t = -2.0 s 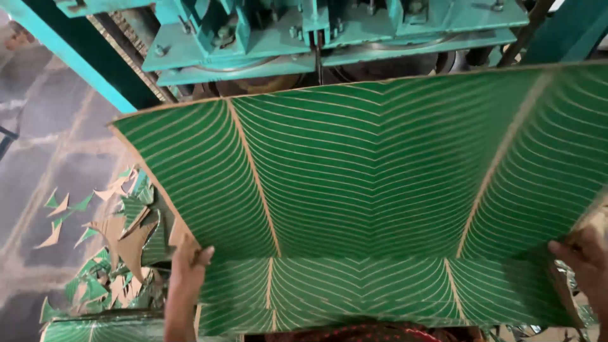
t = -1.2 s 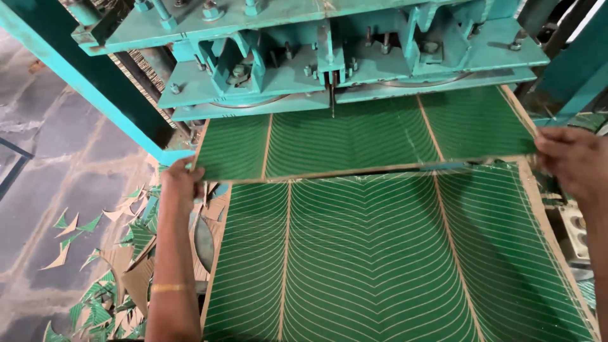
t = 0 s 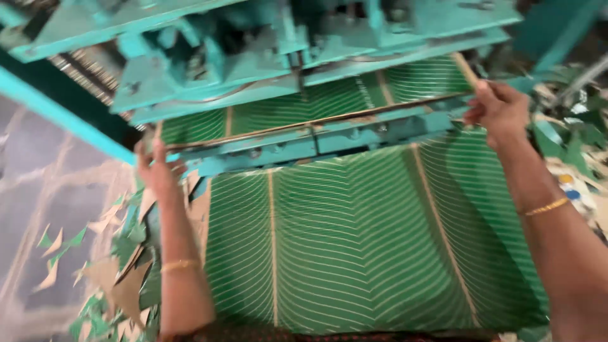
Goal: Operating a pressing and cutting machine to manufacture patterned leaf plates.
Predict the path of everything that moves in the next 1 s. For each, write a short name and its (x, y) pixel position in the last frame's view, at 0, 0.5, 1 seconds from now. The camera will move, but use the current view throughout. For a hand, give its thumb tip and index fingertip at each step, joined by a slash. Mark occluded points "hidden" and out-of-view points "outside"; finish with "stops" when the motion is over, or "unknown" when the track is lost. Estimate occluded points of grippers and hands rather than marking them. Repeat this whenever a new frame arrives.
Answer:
left hand: (161, 145)/(151, 142) (260, 265)/(246, 224) (264, 271)/(242, 238)
right hand: (482, 85)/(480, 86) (544, 193)/(557, 181) (531, 205)/(557, 196)

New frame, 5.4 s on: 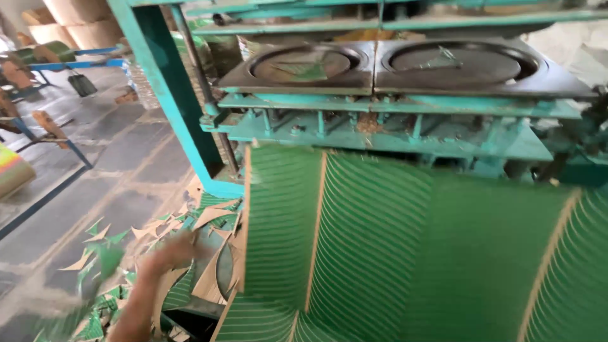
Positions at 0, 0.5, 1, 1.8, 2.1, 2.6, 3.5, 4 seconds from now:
green leaf-patterned sheet: hidden (413, 177) (406, 72) (404, 61) (401, 60) (395, 75) stops
left hand: (193, 249)/(182, 241) (203, 236)/(203, 213) (215, 80)/(223, 79) (234, 76)/(230, 75) (236, 86)/(231, 80) (238, 90)/(209, 67) (335, 292)/(323, 258) (333, 292)/(322, 258)

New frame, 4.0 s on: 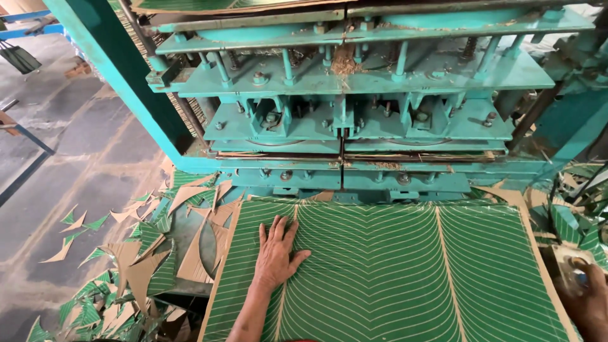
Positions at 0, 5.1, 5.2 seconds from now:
green leaf-patterned sheet: (369, 276) hidden (392, 225)
left hand: (309, 252)/(294, 220) (211, 199)/(183, 193) (219, 240)/(221, 239)

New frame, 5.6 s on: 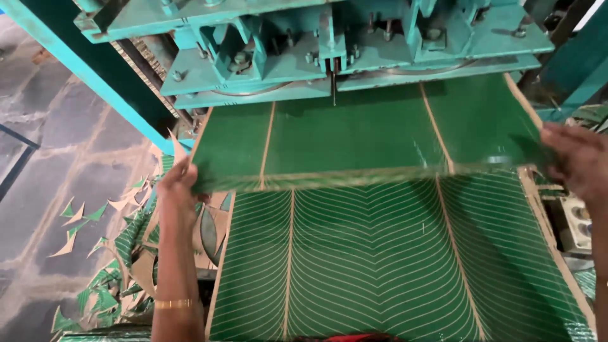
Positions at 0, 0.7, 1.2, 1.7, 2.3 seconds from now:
green leaf-patterned sheet: (351, 128) (347, 112) (345, 105) (346, 105) (356, 109)
left hand: (191, 167)/(190, 157) (206, 148)/(198, 139) (211, 139)/(204, 132) (212, 138)/(202, 131) (236, 167)/(207, 148)
right hand: (550, 139)/(554, 132) (518, 110)/(517, 100) (507, 107)/(517, 103) (505, 107)/(507, 106) (547, 152)/(556, 142)

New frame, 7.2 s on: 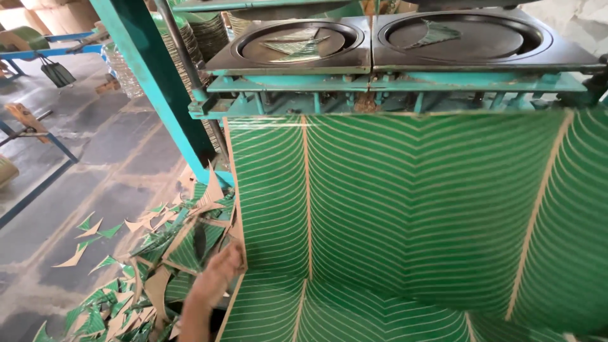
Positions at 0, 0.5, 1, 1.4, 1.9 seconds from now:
green leaf-patterned sheet: hidden (387, 141) (387, 44) (381, 35) (380, 36)
left hand: (236, 245)/(248, 248) (176, 209)/(177, 175) (201, 59)/(198, 56) (206, 51)/(202, 53) (210, 61)/(205, 62)

